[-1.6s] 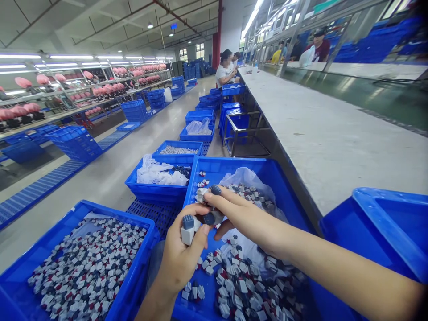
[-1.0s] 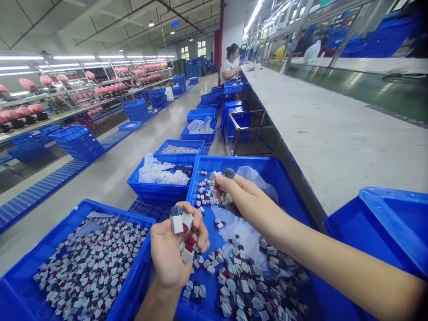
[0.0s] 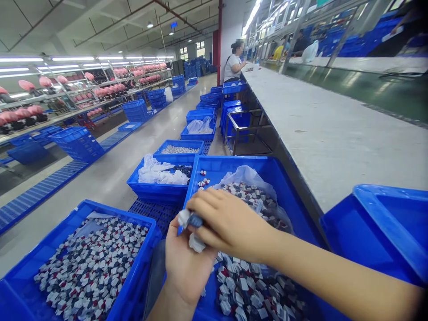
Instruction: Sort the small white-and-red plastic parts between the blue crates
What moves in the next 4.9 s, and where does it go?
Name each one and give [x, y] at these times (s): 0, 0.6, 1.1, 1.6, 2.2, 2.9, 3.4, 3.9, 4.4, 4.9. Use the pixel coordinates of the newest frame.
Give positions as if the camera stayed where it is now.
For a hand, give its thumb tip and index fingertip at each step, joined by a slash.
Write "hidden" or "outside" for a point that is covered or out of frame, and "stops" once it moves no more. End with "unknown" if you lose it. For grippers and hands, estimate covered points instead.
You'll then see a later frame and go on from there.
handful of white-and-red plastic parts: [191, 230] [184, 235] [98, 249] hidden hidden hidden hidden hidden hidden hidden
handful of white-and-red plastic parts: [195, 289] [195, 289] [195, 289] [195, 289] [195, 289] [203, 285] [210, 281] [210, 242] [201, 242] [194, 239]
left hand: [182, 214]/[187, 210] [174, 211]/[186, 205] [91, 248]/[103, 245] [200, 257]/[198, 243] [212, 305]/[206, 302] unknown
right hand: [193, 222]/[190, 216] [189, 237]/[175, 214] [201, 202]/[194, 170] [199, 220]/[187, 187] [203, 228]/[184, 197] [206, 223]/[189, 194] [207, 228]/[192, 203] [212, 243]/[202, 229] [205, 231]/[203, 223] [204, 212]/[191, 206]

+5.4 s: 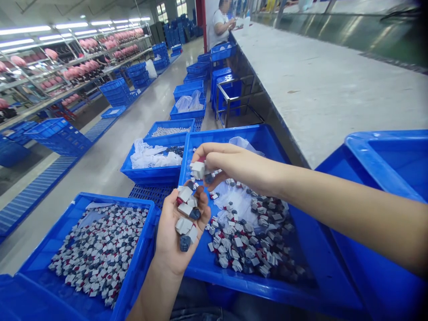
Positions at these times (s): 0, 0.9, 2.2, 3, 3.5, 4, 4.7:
handful of white-and-red plastic parts: [187, 216] [187, 224] [184, 223] [179, 224] [182, 227] [187, 234] [188, 218]
left hand: [178, 190]/[191, 182] [181, 194]/[195, 186] [173, 194]/[186, 182] [171, 195]/[179, 189] [172, 201]/[181, 192] [186, 208]/[193, 198] [183, 207]/[188, 199]
right hand: [205, 166]/[194, 167] [198, 168]/[195, 174] [194, 178]/[197, 178] [186, 210]/[184, 196] [198, 218]/[177, 210] [200, 229]/[179, 213] [193, 209]/[170, 205]

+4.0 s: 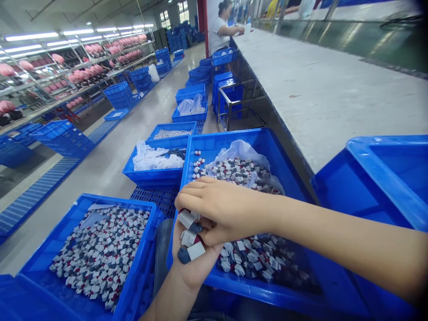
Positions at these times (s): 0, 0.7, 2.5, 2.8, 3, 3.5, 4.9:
handful of white-and-red plastic parts: [190, 235] [191, 220] hidden hidden hidden hidden hidden
right hand: [203, 231]/[183, 215] [196, 211]/[174, 206] unknown

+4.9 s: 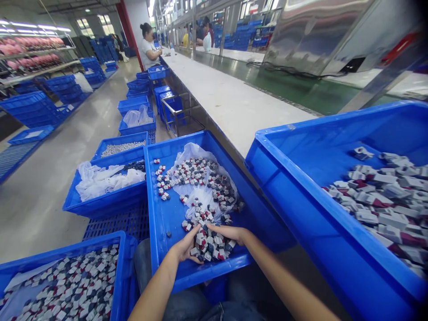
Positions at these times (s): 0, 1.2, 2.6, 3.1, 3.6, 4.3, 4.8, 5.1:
handful of white-and-red plastic parts: [207, 243] [182, 216] [164, 227] [149, 233] [154, 234] [149, 235] [136, 239] [141, 239]
left hand: [199, 224]/[208, 234] [174, 210]/[183, 202] [155, 219]/[159, 213] [144, 225]/[149, 215] [150, 223]/[153, 215] [145, 224]/[149, 216] [136, 228]/[143, 220] [139, 227]/[149, 223]
right hand: [207, 224]/[208, 233] [185, 227]/[183, 212] [186, 219]/[181, 202] [175, 227]/[158, 216] [172, 238]/[168, 229] [162, 232]/[166, 234] [144, 260]/[138, 242] [149, 250]/[150, 234]

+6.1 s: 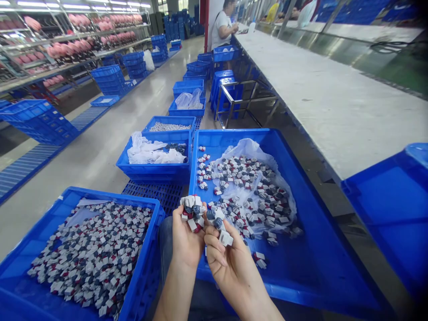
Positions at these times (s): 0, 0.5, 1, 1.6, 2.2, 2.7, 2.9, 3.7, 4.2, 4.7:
handful of white-and-red plastic parts: [193, 212] [193, 214] [200, 220] [195, 221] [207, 225] [201, 224] [199, 226] [192, 223] [192, 223] [188, 224]
small cluster of white, red and grey plastic parts: [219, 226] [220, 228] [216, 238] [214, 244] [230, 223] [224, 229] [222, 226] [216, 216] [228, 236] [222, 239]
left hand: [185, 205]/[195, 201] [186, 205]/[197, 202] [190, 210]/[201, 204] [185, 208]/[194, 204] [200, 210]/[208, 207] [193, 210]/[200, 207] [191, 210]/[197, 207] [185, 206]/[194, 204] [185, 206]/[193, 201] [182, 208]/[187, 203]
right hand: [220, 218]/[217, 223] [223, 219]/[218, 230] [213, 234]/[216, 223] [205, 240]/[202, 226] [214, 221]/[211, 202] [218, 209]/[217, 216] [192, 207]/[197, 206] [201, 220]/[193, 203] [217, 216]/[214, 218] [232, 215]/[219, 215]

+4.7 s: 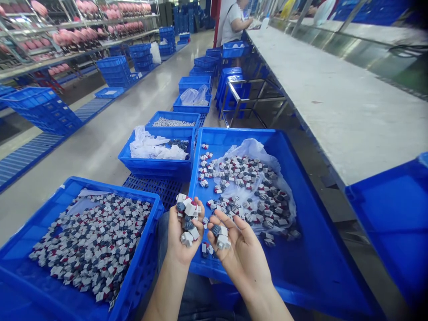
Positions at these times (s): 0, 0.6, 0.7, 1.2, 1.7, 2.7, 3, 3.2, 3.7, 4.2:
handful of white-and-red plastic parts: [188, 219] [202, 226] [209, 228] [218, 236] [215, 234] [109, 251] [115, 249] [118, 248] [124, 249] [114, 254]
small cluster of white, red and grey plastic parts: [221, 236] [228, 257] [229, 257] [239, 257] [248, 256] hidden hidden hidden hidden [135, 234]
left hand: [182, 203]/[188, 199] [197, 207]/[205, 206] [204, 209]/[211, 210] [217, 214]/[221, 217] [215, 214]/[218, 215] [88, 240]/[107, 233] [97, 240]/[113, 228] [102, 236]/[117, 226] [107, 235]/[121, 225] [97, 238]/[111, 229]
right hand: [232, 214]/[219, 212] [215, 221]/[216, 207] [210, 227]/[213, 205] [220, 240]/[222, 217] [227, 222]/[226, 225] [111, 240]/[118, 227] [112, 247]/[117, 237] [120, 242]/[125, 235] [133, 256]/[121, 252] [136, 242]/[137, 233]

